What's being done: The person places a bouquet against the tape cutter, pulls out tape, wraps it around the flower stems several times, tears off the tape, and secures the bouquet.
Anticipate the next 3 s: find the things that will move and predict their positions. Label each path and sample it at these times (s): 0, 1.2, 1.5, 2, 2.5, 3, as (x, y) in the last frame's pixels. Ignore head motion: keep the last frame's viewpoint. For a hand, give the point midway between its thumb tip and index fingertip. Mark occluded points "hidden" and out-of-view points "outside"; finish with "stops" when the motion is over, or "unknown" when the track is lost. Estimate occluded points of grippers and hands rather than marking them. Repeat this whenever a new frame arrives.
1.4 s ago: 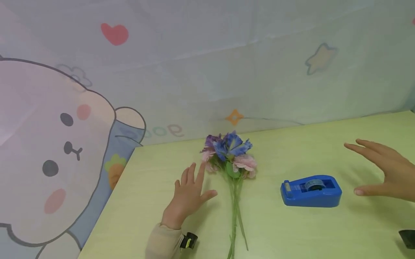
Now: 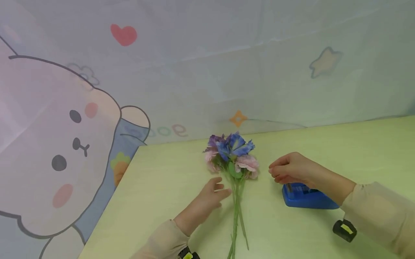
bouquet of artificial flowers: (234, 172) (234, 172) (234, 174) (234, 173) (242, 166) (248, 164)
left hand: (230, 180) (245, 202) (246, 206) (248, 206) (256, 201) (264, 198)
right hand: (270, 167) (239, 182) (237, 184) (240, 183) (248, 177) (255, 175)

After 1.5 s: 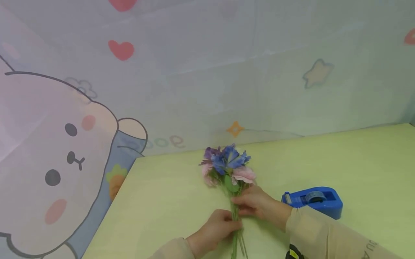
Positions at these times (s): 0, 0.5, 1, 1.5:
bouquet of artificial flowers: (231, 184) (232, 183) (240, 176) (246, 173)
left hand: (245, 218) (247, 217) (255, 212) (263, 209)
right hand: (236, 195) (238, 194) (246, 188) (253, 186)

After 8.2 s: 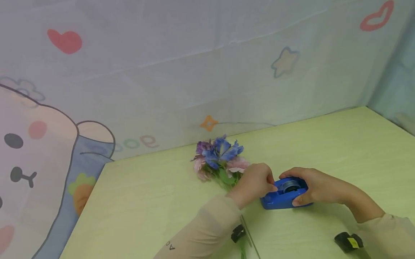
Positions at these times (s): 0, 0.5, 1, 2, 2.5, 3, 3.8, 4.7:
left hand: (274, 183) (257, 185) (242, 185) (232, 194) (233, 196) (231, 194) (233, 194) (228, 191)

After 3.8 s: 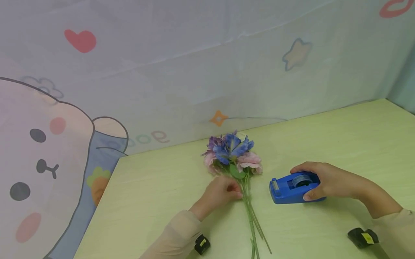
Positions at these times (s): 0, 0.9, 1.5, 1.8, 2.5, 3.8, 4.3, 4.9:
left hand: (244, 190) (238, 187) (244, 190) (247, 191) (253, 191) (260, 200) (252, 200) (253, 197)

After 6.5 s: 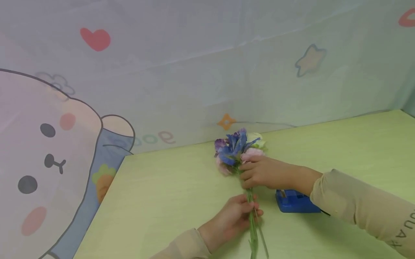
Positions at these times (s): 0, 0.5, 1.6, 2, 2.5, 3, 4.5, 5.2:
bouquet of artificial flowers: (243, 169) (245, 168) (248, 165) (249, 163) (247, 163) (248, 164) (254, 162) (258, 162)
left hand: (259, 195) (260, 195) (260, 192) (263, 193) (264, 193) (265, 193) (267, 202) (269, 201)
right hand: (253, 178) (253, 179) (262, 168) (254, 167) (250, 165) (250, 167) (252, 166) (260, 167)

